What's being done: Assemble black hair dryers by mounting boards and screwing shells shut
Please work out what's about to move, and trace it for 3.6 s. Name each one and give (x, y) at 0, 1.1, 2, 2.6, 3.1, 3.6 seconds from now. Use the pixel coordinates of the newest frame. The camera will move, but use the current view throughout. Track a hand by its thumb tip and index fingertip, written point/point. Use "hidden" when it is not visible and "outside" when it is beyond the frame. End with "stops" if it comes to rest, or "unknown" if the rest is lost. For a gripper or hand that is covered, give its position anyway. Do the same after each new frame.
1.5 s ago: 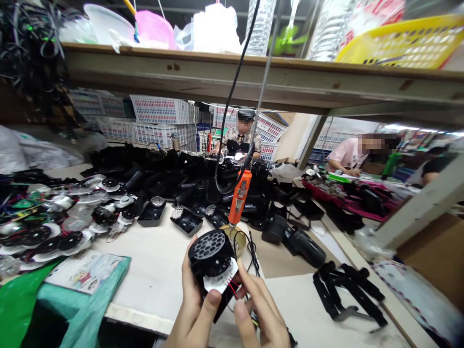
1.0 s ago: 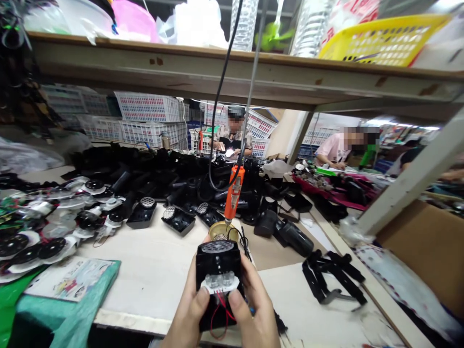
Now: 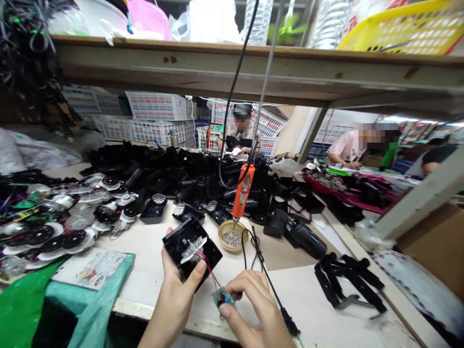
black dryer body with wired board and power cord: (191, 250) (200, 261) (209, 263) (205, 257) (197, 253) (190, 264)
left hand: (201, 253)/(175, 231) (190, 257)/(188, 233) (196, 261)/(196, 237) (213, 263)/(191, 232) (217, 255)/(173, 233) (219, 260)/(156, 250)
right hand: (221, 301)/(226, 300) (225, 279)/(209, 278) (242, 256)/(238, 243) (238, 257)/(234, 261) (233, 267)/(220, 256) (226, 261)/(217, 262)

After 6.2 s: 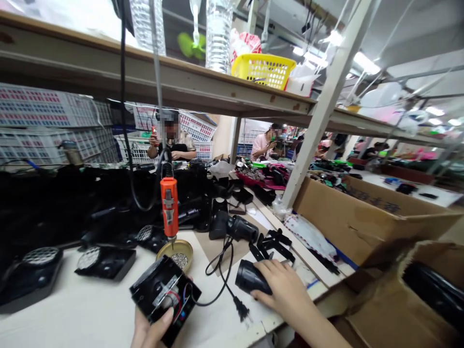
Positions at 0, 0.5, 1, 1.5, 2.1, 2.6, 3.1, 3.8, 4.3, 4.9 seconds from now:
black dryer body with wired board and power cord: hidden (178, 304) (173, 321) (173, 320) (164, 321) (157, 322) (159, 322) (163, 311) (167, 317) (169, 322)
black half shell cover: (253, 277) (267, 277) (197, 304) (202, 298) (185, 307) (177, 319) (170, 310) (169, 303) (177, 309) (182, 323)
right hand: (258, 290)/(255, 268) (259, 278)/(266, 249) (191, 315)/(201, 267) (197, 303)/(206, 262) (187, 315)/(192, 268) (178, 340)/(188, 282) (172, 345)/(168, 284) (201, 308)/(207, 323) (181, 295)/(175, 261) (169, 333)/(182, 261)

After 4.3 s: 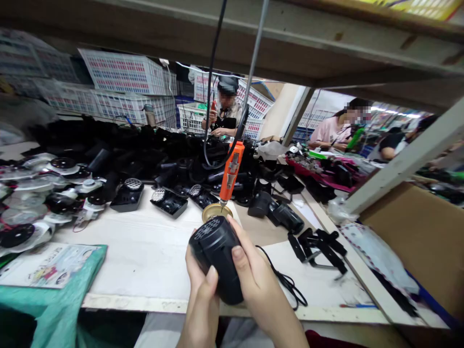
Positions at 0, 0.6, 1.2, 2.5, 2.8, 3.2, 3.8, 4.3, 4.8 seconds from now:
black dryer body with wired board and power cord: (215, 259) (218, 263) (239, 281) (233, 277) (215, 259) (209, 255) (223, 315) (223, 286) (222, 282)
black half shell cover: (223, 257) (228, 270) (251, 282) (244, 280) (223, 259) (214, 255) (227, 310) (224, 283) (224, 278)
left hand: (213, 254)/(197, 231) (194, 256)/(197, 228) (255, 309)/(213, 228) (250, 301)/(222, 234) (217, 253)/(206, 230) (195, 251)/(193, 237) outside/(208, 284) (210, 261)/(221, 265) (216, 253)/(221, 259)
right hand: (230, 248)/(225, 219) (218, 272)/(232, 221) (268, 237)/(230, 244) (247, 222)/(225, 243) (239, 266)/(235, 240) (286, 290)/(278, 280) (249, 273)/(235, 287) (241, 262)/(232, 272) (232, 246)/(234, 264)

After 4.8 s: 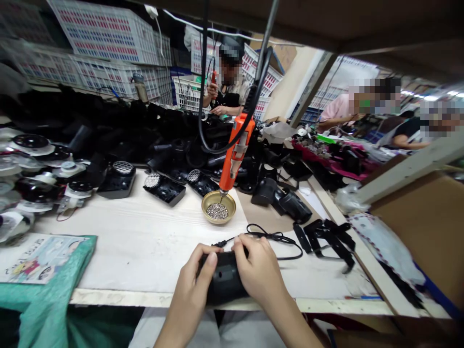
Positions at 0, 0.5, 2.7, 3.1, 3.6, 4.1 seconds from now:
black dryer body with wired board and power cord: (225, 277) (223, 279) (230, 266) (229, 282) (234, 283) (224, 287)
black half shell cover: (226, 274) (225, 276) (231, 264) (232, 285) (237, 286) (226, 291)
left hand: (218, 248)/(223, 252) (215, 246)/(217, 243) (241, 296)/(227, 243) (243, 298)/(226, 250) (239, 298)/(228, 248) (243, 320)/(223, 253)

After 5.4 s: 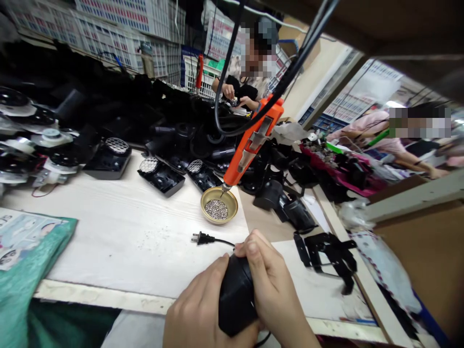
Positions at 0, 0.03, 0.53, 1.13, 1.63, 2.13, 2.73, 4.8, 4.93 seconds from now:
black dryer body with wired board and power cord: (238, 294) (238, 294) (236, 294) (237, 343) (233, 334) (217, 301) (223, 330) hidden hidden
black half shell cover: (239, 297) (239, 297) (238, 299) outside outside (219, 320) outside hidden hidden
left hand: (250, 308)/(229, 257) (251, 309)/(228, 257) (252, 312)/(217, 259) (216, 335)/(213, 292) outside/(217, 280) (215, 327)/(202, 263) outside/(203, 277) unknown
right hand: (251, 239)/(240, 262) (253, 240)/(240, 263) (276, 233)/(234, 252) (284, 267)/(242, 292) (279, 261)/(235, 279) (263, 253)/(218, 260) (256, 261)/(229, 282) unknown

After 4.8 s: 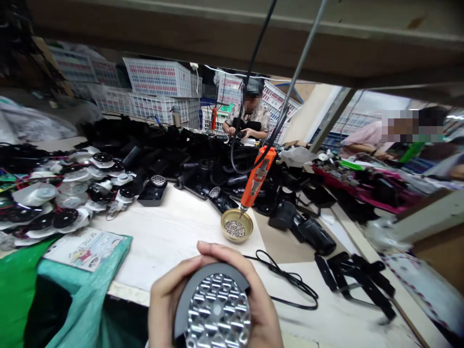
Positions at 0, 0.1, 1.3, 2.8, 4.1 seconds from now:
black dryer body with wired board and power cord: (215, 311) (214, 318) (232, 283) (241, 301) (255, 300)
black half shell with grille: (207, 276) (206, 279) (227, 277) (235, 284) (250, 294)
right hand: (238, 311)/(214, 252) (246, 335)/(215, 261) (226, 299)/(235, 258) (260, 322)/(263, 279) (279, 242)/(252, 249)

